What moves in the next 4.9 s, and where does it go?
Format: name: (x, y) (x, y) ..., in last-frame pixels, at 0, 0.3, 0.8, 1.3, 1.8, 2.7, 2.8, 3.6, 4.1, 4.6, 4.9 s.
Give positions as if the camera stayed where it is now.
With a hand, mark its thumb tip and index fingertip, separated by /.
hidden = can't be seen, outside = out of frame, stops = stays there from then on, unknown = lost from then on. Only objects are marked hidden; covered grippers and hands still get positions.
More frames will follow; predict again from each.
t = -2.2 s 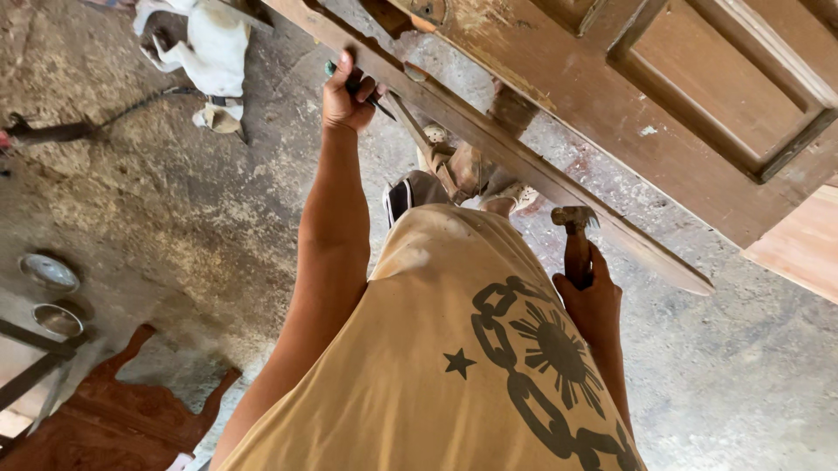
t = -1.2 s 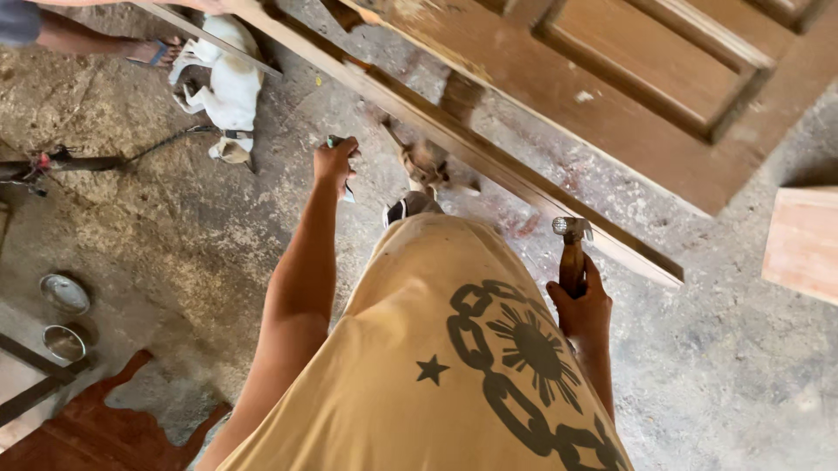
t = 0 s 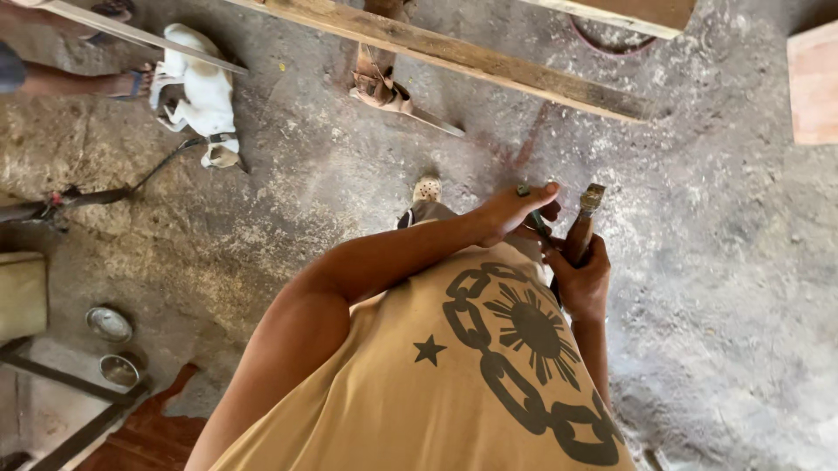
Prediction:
claw hammer with wooden handle: (577, 238) (651, 241) (767, 265) (834, 163) outside outside outside outside outside outside hidden
green-handled chisel: (537, 221) (603, 230) (711, 240) (754, 150) (785, 7) outside outside outside outside (714, 92) (629, 153)
left hand: (565, 186)/(568, 212) (609, 202)/(602, 222) (677, 226)/(665, 218) (765, 140)/(757, 149) outside/(791, 13) outside outside outside (782, 98)/(755, 113) outside outside
right hand: (551, 250)/(568, 241) (620, 257)/(635, 249) (729, 270)/(746, 256) (781, 182)/(797, 168) outside outside outside outside outside (712, 96)/(693, 96) (660, 162)/(630, 168)

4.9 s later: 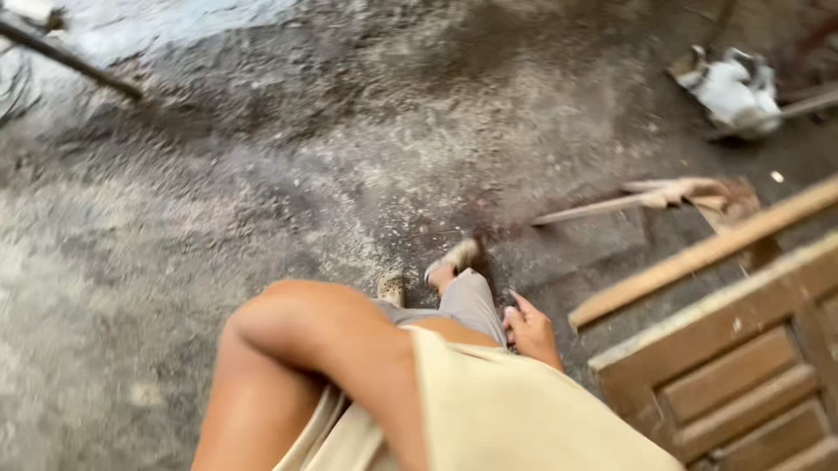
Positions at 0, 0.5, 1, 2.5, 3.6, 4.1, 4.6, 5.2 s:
green-handled chisel: (540, 300) (574, 175) (527, 140) outside outside outside outside outside
left hand: (484, 455)/(534, 458) (671, 94)/(755, 81) outside outside unknown
right hand: (511, 311)/(511, 294) (564, 173)/(559, 162) (512, 140)/(514, 138) outside outside outside outside outside

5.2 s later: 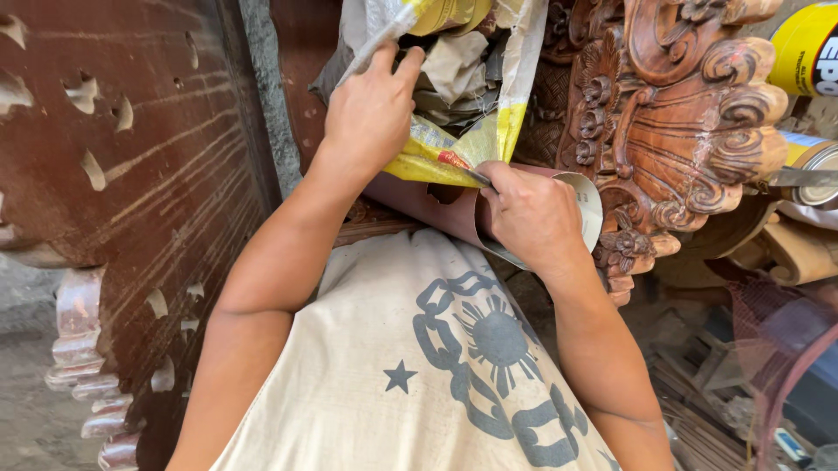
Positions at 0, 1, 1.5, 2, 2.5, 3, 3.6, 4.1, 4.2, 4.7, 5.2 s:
green-handled chisel: (487, 182) (645, 325) (680, 285) (708, 253) (731, 227) (738, 207) (727, 177) (711, 178) (760, 165) (736, 161) (716, 171)
gray piece of sandpaper: hidden (617, 299) (649, 296) (680, 192) (717, 140) (707, 140) (699, 153) (704, 151) (698, 153) (697, 155) (705, 151)
yellow and white sack: (439, 85) (512, 69) stops
yellow and brown tin can with silver lid: (801, 167) (803, 186) (803, 194) outside outside stops
flat metal knife blade: (801, 177) (828, 194) outside outside outside outside stops
left hand: (395, 94)/(413, 48) (586, 321)/(621, 286) (629, 303)/(643, 292) (663, 209)/(669, 175) (687, 144)/(725, 116) (667, 193)/(703, 158) (657, 205)/(687, 170) (640, 208)/(685, 180) (639, 208)/(685, 179) (642, 204)/(689, 175) (643, 202)/(686, 173)
right hand: (486, 192)/(484, 178) (626, 323)/(626, 304) (722, 175)/outside (824, 137)/outside (737, 223)/(738, 195) (734, 214)/(739, 187) (731, 186)/(714, 165) (726, 187)/(707, 164) (738, 184)/(729, 159) (717, 183)/(713, 158) (712, 192)/(709, 163)

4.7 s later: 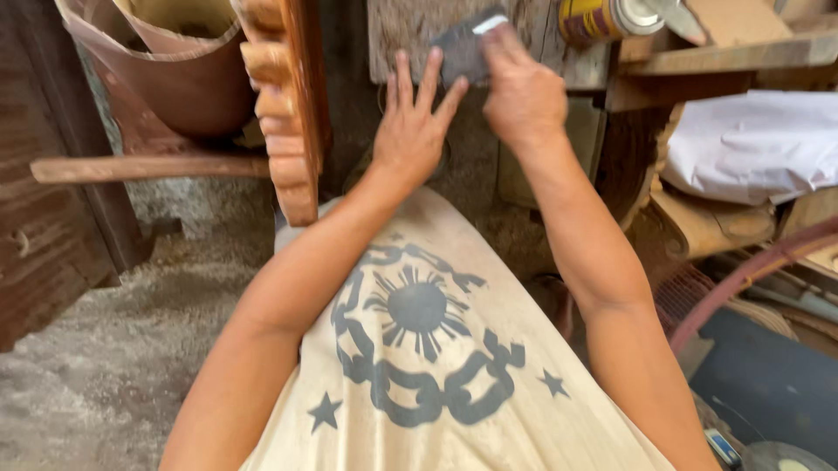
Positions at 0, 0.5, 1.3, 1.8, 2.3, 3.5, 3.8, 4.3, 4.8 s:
green-handled chisel: (504, 50) (483, 62) (473, 75) (490, 55) (487, 49) (505, 47) (476, 71) (474, 77) (498, 56)
left hand: (431, 118)/(466, 74) (433, 116)/(463, 72) (423, 124)/(450, 80) (432, 108)/(463, 67) stops
right hand: (494, 81)/(479, 47) (489, 91)/(472, 51) (471, 81)/(459, 39) (490, 83)/(463, 36) (476, 73)/(454, 27) (501, 74)/(488, 15) (487, 80)/(468, 36) (487, 96)/(467, 53) (504, 80)/(481, 27)

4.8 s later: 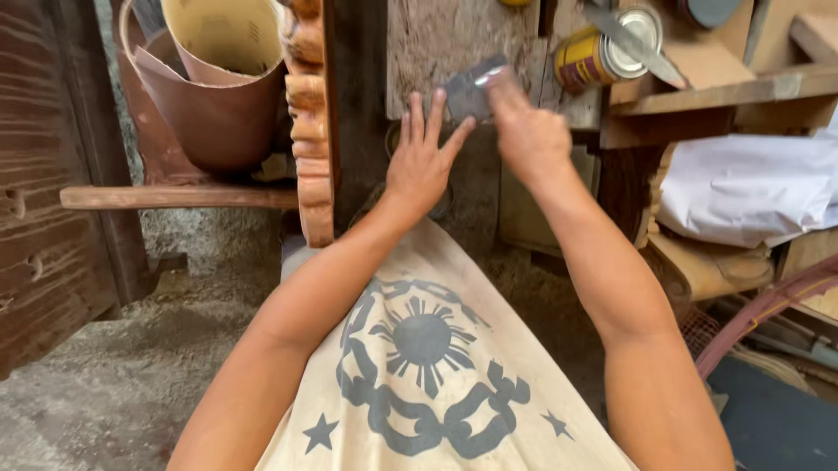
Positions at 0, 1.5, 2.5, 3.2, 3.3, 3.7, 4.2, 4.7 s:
green-handled chisel: (504, 99) (512, 199) (486, 236) (507, 221) (520, 210) (509, 130) (500, 108) (494, 112)
gray piece of sandpaper: (474, 89) (479, 92) (472, 122) (472, 122) (472, 122) (481, 107) (490, 91) (496, 87)
left hand: (438, 152)/(473, 114) (443, 157)/(467, 111) (464, 219)/(477, 191) (464, 173)/(461, 146) (459, 175)/(458, 129) (435, 150)/(473, 99) (442, 152)/(481, 112) (448, 153)/(480, 115)
right hand: (509, 121)/(489, 75) (515, 227)/(518, 161) (493, 255)/(484, 210) (516, 241)/(506, 197) (529, 229)/(521, 184) (508, 146)/(511, 111) (512, 129)/(495, 88) (514, 133)/(488, 85)

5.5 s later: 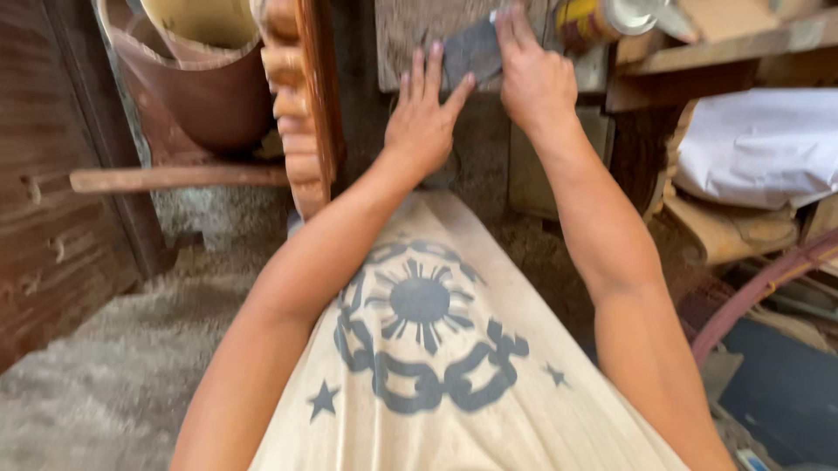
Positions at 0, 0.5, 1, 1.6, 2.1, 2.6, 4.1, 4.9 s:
green-handled chisel: (513, 41) (499, 52) (476, 75) (519, 39) (521, 34) (523, 21) (505, 53) (544, 131)
gray piece of sandpaper: (475, 51) (471, 51) (485, 47) (478, 53) (473, 43) (468, 34) (471, 52) (475, 49)
left hand: (437, 119)/(471, 75) (444, 116)/(473, 70) (451, 110)/(469, 74) (442, 114)/(474, 74) (452, 104)/(475, 64) (453, 85)/(475, 43) (440, 114)/(476, 72) (442, 80)/(453, 50)
right hand: (502, 71)/(494, 13) (491, 72)/(486, 29) (491, 91)/(469, 52) (496, 76)/(495, 24) (511, 69)/(500, 14) (502, 60)/(496, 21) (504, 85)/(482, 30) (537, 143)/(546, 88)

